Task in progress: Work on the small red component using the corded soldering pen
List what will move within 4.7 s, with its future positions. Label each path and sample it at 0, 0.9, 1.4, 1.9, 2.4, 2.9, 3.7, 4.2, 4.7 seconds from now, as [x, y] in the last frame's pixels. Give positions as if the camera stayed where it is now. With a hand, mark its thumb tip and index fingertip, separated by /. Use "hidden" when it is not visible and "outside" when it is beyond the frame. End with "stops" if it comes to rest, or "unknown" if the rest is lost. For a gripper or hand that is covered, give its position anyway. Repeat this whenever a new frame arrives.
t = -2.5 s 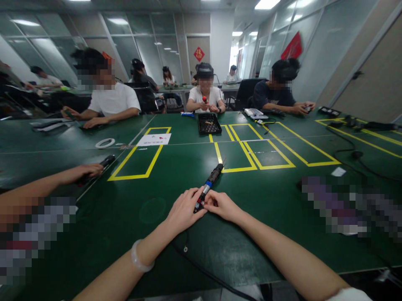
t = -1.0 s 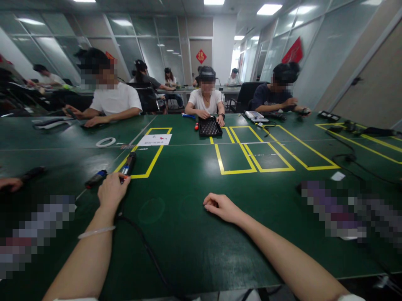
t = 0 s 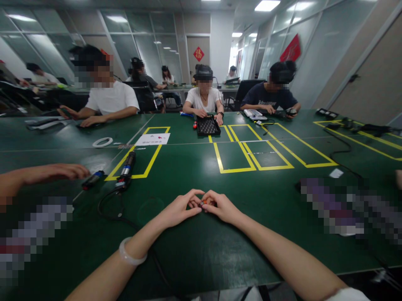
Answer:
black and blue corded soldering pen: [126, 169] [126, 169] [127, 169] [130, 170] [181, 176] [207, 187] [208, 186] [187, 167] [129, 167]
left hand: [202, 209]/[206, 195] [201, 205]/[202, 203] [135, 179]/[122, 175] [139, 183]/[129, 179] [182, 196]/[178, 181] [201, 211]/[205, 191] [206, 206]/[205, 189] [185, 181]/[182, 170] [130, 179]/[122, 174]

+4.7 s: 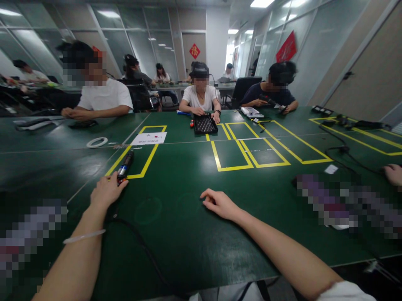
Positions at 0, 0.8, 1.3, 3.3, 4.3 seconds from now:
black and blue corded soldering pen: [124, 167] [117, 169] [116, 172] [130, 169] [207, 186]
left hand: [127, 179]/[118, 174] [120, 178]/[111, 180] [198, 201]/[202, 189] [137, 184]/[129, 177] [198, 210]/[204, 189]

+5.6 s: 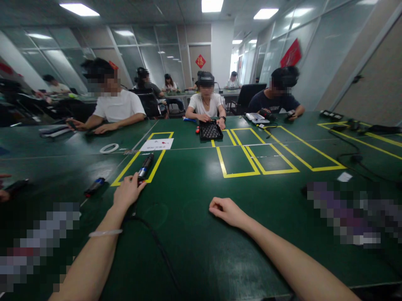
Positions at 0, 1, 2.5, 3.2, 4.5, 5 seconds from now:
black and blue corded soldering pen: [144, 171] [120, 178] [120, 178] [123, 177] [209, 191] [210, 185]
left hand: [145, 182]/[138, 176] [151, 181]/[151, 179] [179, 189]/[180, 185] [131, 189]/[121, 186] [203, 215]/[205, 193] [205, 204]/[205, 187]
right hand: [211, 210]/[212, 213] [210, 210]/[213, 215] [208, 212]/[209, 209] [207, 214]/[208, 211] [206, 214]/[208, 211] [209, 206]/[208, 205]

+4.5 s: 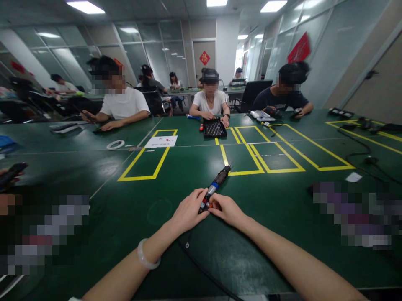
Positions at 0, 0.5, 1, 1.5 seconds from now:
black and blue corded soldering pen: [214, 187] [214, 182] [167, 165] [128, 173]
left hand: [207, 211]/[209, 190] [209, 200]/[209, 184] [166, 178]/[162, 169] [130, 185]/[121, 179]
right hand: [210, 210]/[212, 207] [213, 203]/[212, 202] stops

